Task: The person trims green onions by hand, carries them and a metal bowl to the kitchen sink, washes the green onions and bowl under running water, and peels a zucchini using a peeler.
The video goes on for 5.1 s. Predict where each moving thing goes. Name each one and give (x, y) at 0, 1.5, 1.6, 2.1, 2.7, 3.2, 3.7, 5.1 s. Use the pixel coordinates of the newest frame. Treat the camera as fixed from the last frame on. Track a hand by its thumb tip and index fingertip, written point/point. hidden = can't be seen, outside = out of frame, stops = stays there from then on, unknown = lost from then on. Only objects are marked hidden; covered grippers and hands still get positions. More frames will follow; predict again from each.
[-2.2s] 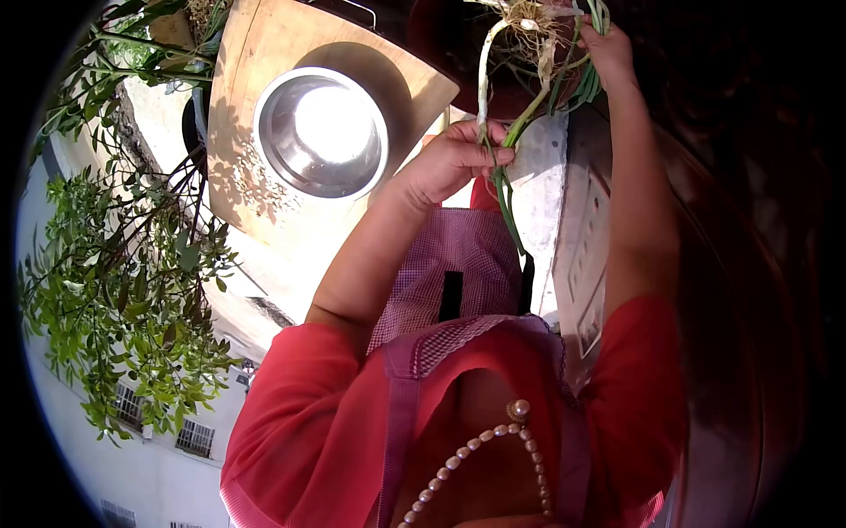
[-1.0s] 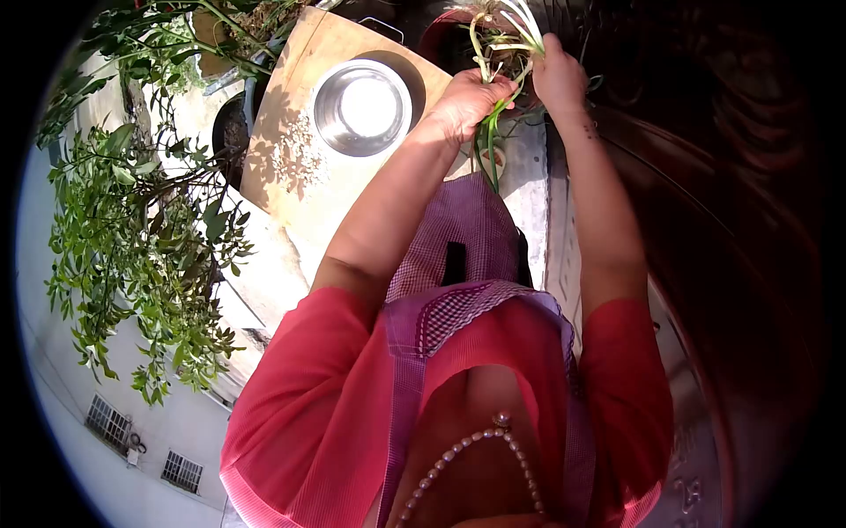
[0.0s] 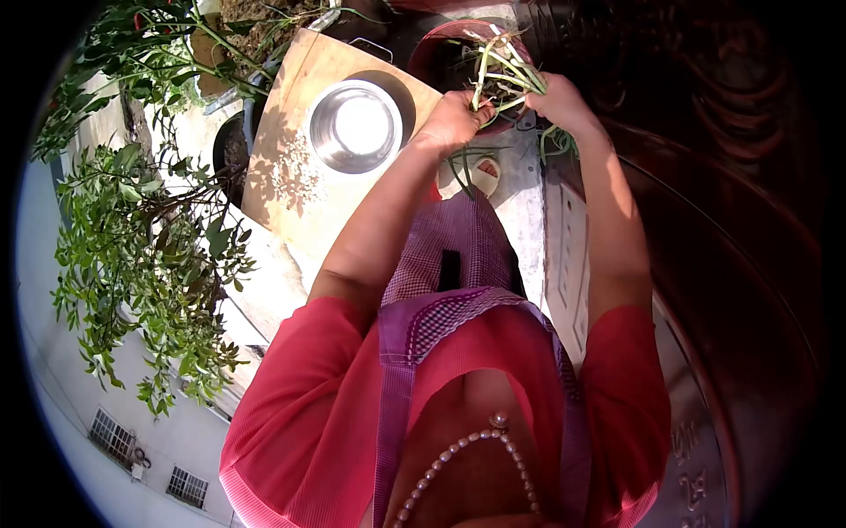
bunch of green onions: (526, 90) (518, 101) (518, 98) (515, 94) (550, 68) (534, 88) (507, 88) (551, 80)
left hand: (492, 112)/(490, 111) (495, 80)/(505, 80) (506, 84)/(513, 86) (511, 106)/(508, 89) (459, 122)/(464, 126) (467, 108)/(478, 97) (484, 111)/(480, 100) (456, 122)/(454, 130)
right hand: (526, 96)/(527, 94) (506, 105)/(514, 103) (504, 101)/(511, 98) (500, 95)/(501, 94) (541, 65)/(548, 65) (520, 80)/(518, 81) (489, 87)/(487, 92) (534, 64)/(533, 71)

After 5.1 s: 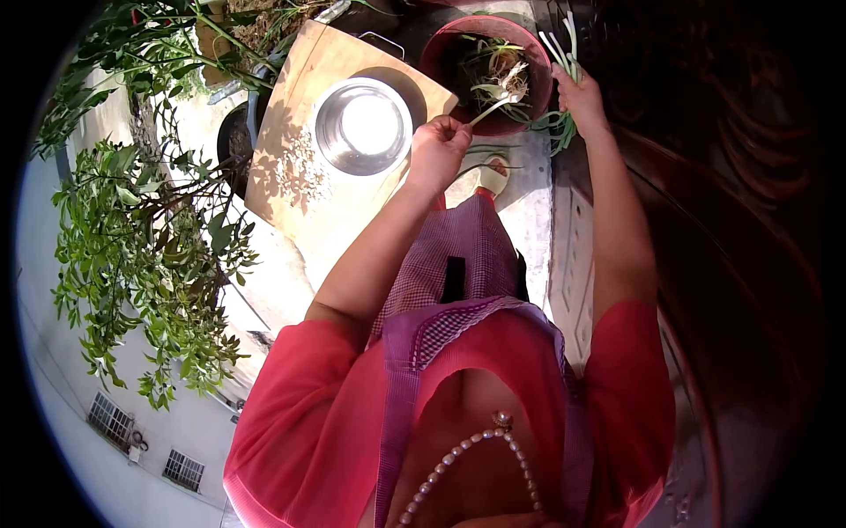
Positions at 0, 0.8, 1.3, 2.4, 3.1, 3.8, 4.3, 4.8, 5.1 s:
bunch of green onions: (571, 87) (544, 101) (536, 134) (447, 216) (447, 222) (438, 235) (422, 249) (419, 253) (416, 258)
loose forked green onion leaf: hidden hidden hidden (479, 151) (501, 134) hidden hidden hidden hidden
thin green onion leaf scrap: hidden hidden hidden hidden hidden hidden hidden (526, 129) (506, 102)
left hand: (469, 129)/(467, 136) (482, 130)/(481, 137) (486, 142)/(494, 138) (455, 226)/(455, 225) (455, 232)/(454, 232) (452, 256)/(453, 254) (434, 270)/(435, 267) (431, 274)/(433, 271) (429, 281)/(431, 277)
right hand: (554, 69)/(552, 76) (526, 80)/(526, 82) (523, 115)/(514, 114) (494, 157)/(494, 147) (518, 169)/(523, 163) (536, 139)/(542, 129) (533, 148)/(537, 144) (531, 128)/(538, 124) (548, 91)/(550, 81)

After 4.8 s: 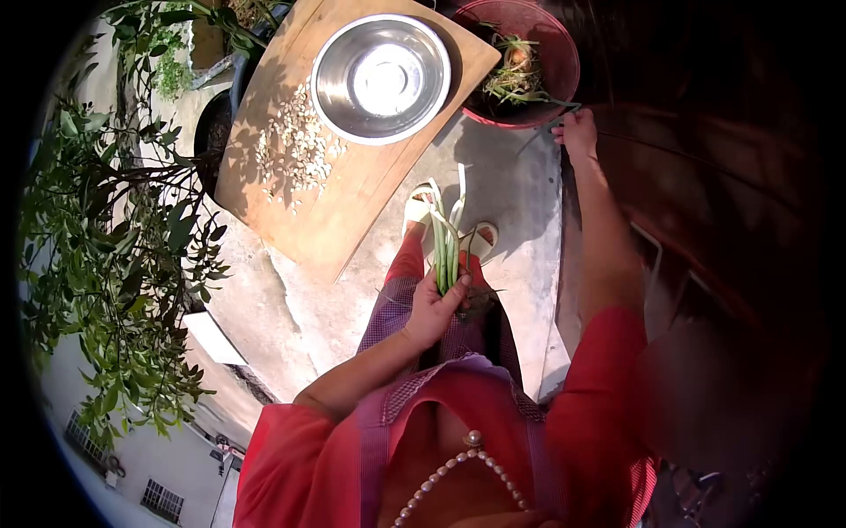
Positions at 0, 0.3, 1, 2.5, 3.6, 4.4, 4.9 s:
bunch of green onions: (447, 251) (455, 245) (441, 209) (521, 517) (694, 448) (710, 429) (721, 430)
stainless steel bowl: (381, 79) (381, 79) (381, 79) (546, 488) (701, 437) (740, 411) (742, 406)
thin green onion leaf scrap: (555, 116) (555, 63) hidden hidden hidden hidden hidden
left hand: (465, 279)/(465, 277) (473, 283)/(474, 279) (457, 235)/(463, 229) (539, 476)/(538, 474) (691, 434)/(691, 433) (741, 403)/(740, 403) (744, 399)/(743, 399)
right hand: (562, 115)/(568, 111) (604, 51)/(603, 42) (477, 282)/(466, 213) (527, 521)/(526, 519) (695, 454)/(694, 452) (716, 428)/(714, 428) (726, 429)/(725, 429)

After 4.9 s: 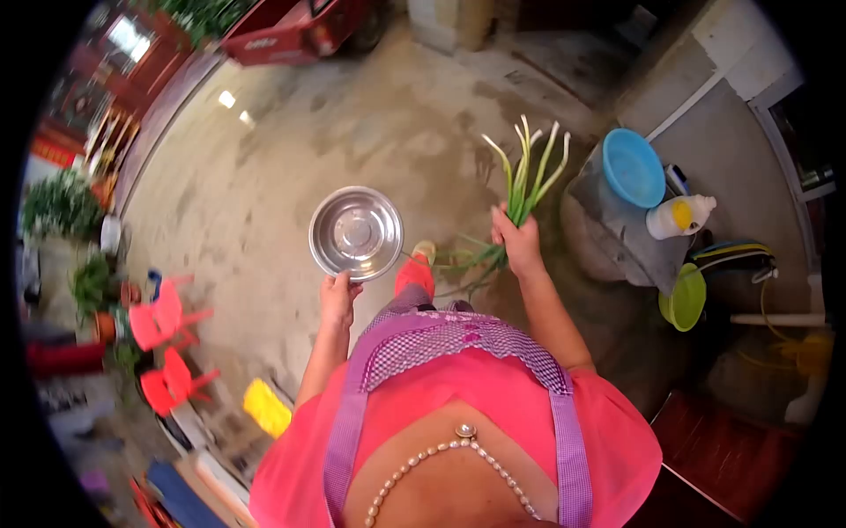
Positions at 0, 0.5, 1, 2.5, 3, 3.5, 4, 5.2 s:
bunch of green onions: (517, 211) (604, 106) (611, 7) (686, 72) stops
stainless steel bowl: (356, 234) (537, 19) outside (705, 66) (705, 60) (705, 60) (705, 60) (711, 70)
left hand: (346, 275)/(350, 270) (513, 40)/(515, 44) outside (697, 64)/(696, 65) (722, 78)/(720, 78) (721, 76)/(717, 77) (719, 73)/(718, 73) (712, 66)/(712, 73)
right hand: (496, 212)/(500, 216) (594, 78)/(595, 84) outside (716, 56)/(716, 57) (718, 82)/(720, 83) (716, 85)/(717, 86) (716, 70)/(714, 73) (705, 69)/(705, 73)

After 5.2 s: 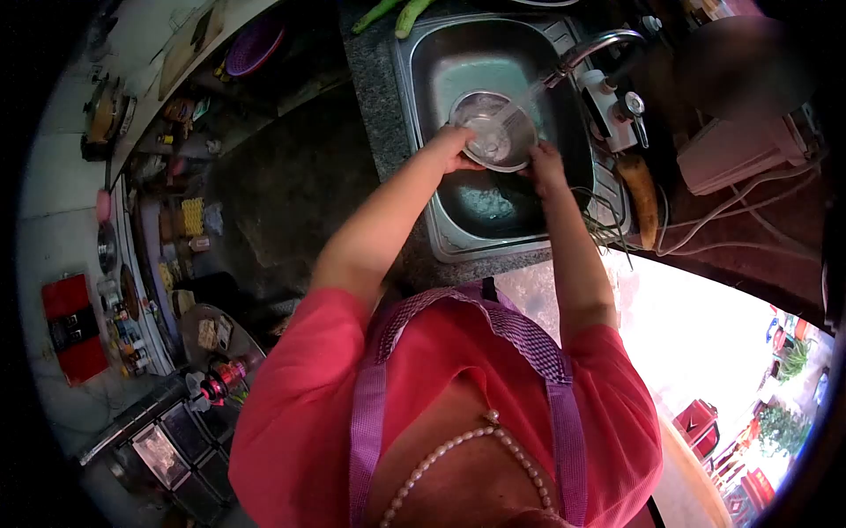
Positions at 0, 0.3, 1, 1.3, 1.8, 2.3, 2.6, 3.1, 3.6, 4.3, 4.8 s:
stainless steel bowl: (493, 131) (477, 100) (463, 120) (273, 119) (166, 191) (133, 210) (125, 227) (114, 236) (116, 241) (169, 234) (192, 221)
left hand: (479, 133)/(472, 127) (445, 116)/(443, 79) (433, 130)/(440, 110) (270, 142)/(241, 112) (145, 229)/(147, 224) (124, 227)/(128, 228) (125, 237)/(126, 239) (113, 242)/(116, 247) (115, 237)/(118, 244) (170, 223)/(177, 230) (195, 210)/(202, 214)
right hand: (527, 146)/(525, 142) (518, 129)/(519, 124) (514, 137)/(548, 105) (333, 96)/(349, 66) (167, 170)/(169, 169) (139, 191)/(141, 190) (141, 194)/(143, 195) (60, 242)/(60, 243) (61, 274)/(62, 275) (176, 213)/(178, 215) (214, 216)/(214, 216)

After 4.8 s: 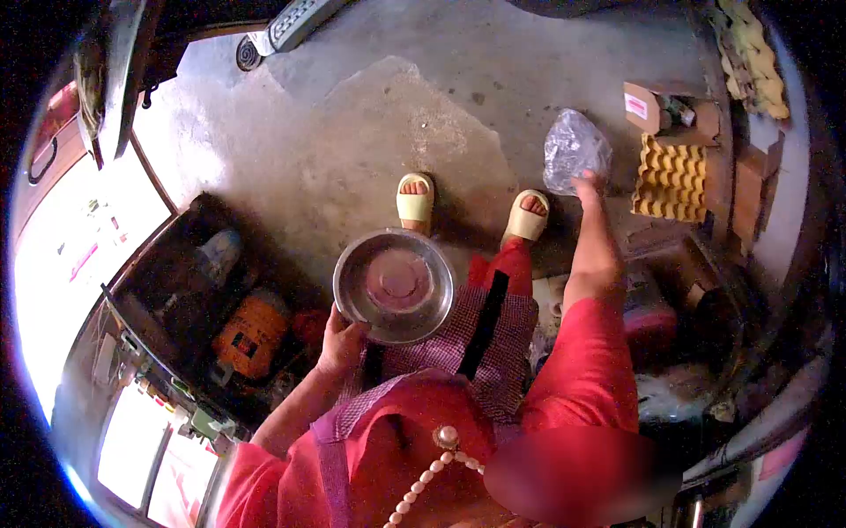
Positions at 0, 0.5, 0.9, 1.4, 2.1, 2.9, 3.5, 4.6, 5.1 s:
stainless steel bowl: (394, 285) (371, 325) (308, 369) (476, 406) (513, 465) (159, 398) (147, 371) (155, 373) (137, 353)
clear plastic bag: (576, 152) (552, 342) (707, 348) hidden hidden hidden hidden hidden hidden
left hand: (365, 316)/(353, 291) (337, 368)/(324, 327) (287, 418)/(270, 368) (415, 462)/(402, 416) (438, 509)/(420, 471) (181, 435)/(169, 408) (160, 384)/(160, 376) (157, 377)/(161, 373) (140, 358)/(147, 354)
right hand: (571, 175)/(579, 171) (580, 286)/(583, 275) (695, 404)/(705, 383) (799, 297)/(805, 277) (811, 299)/(808, 276) (162, 389)/(168, 384) (137, 366)/(139, 362) (124, 349)/(126, 349) (122, 349)/(125, 348)

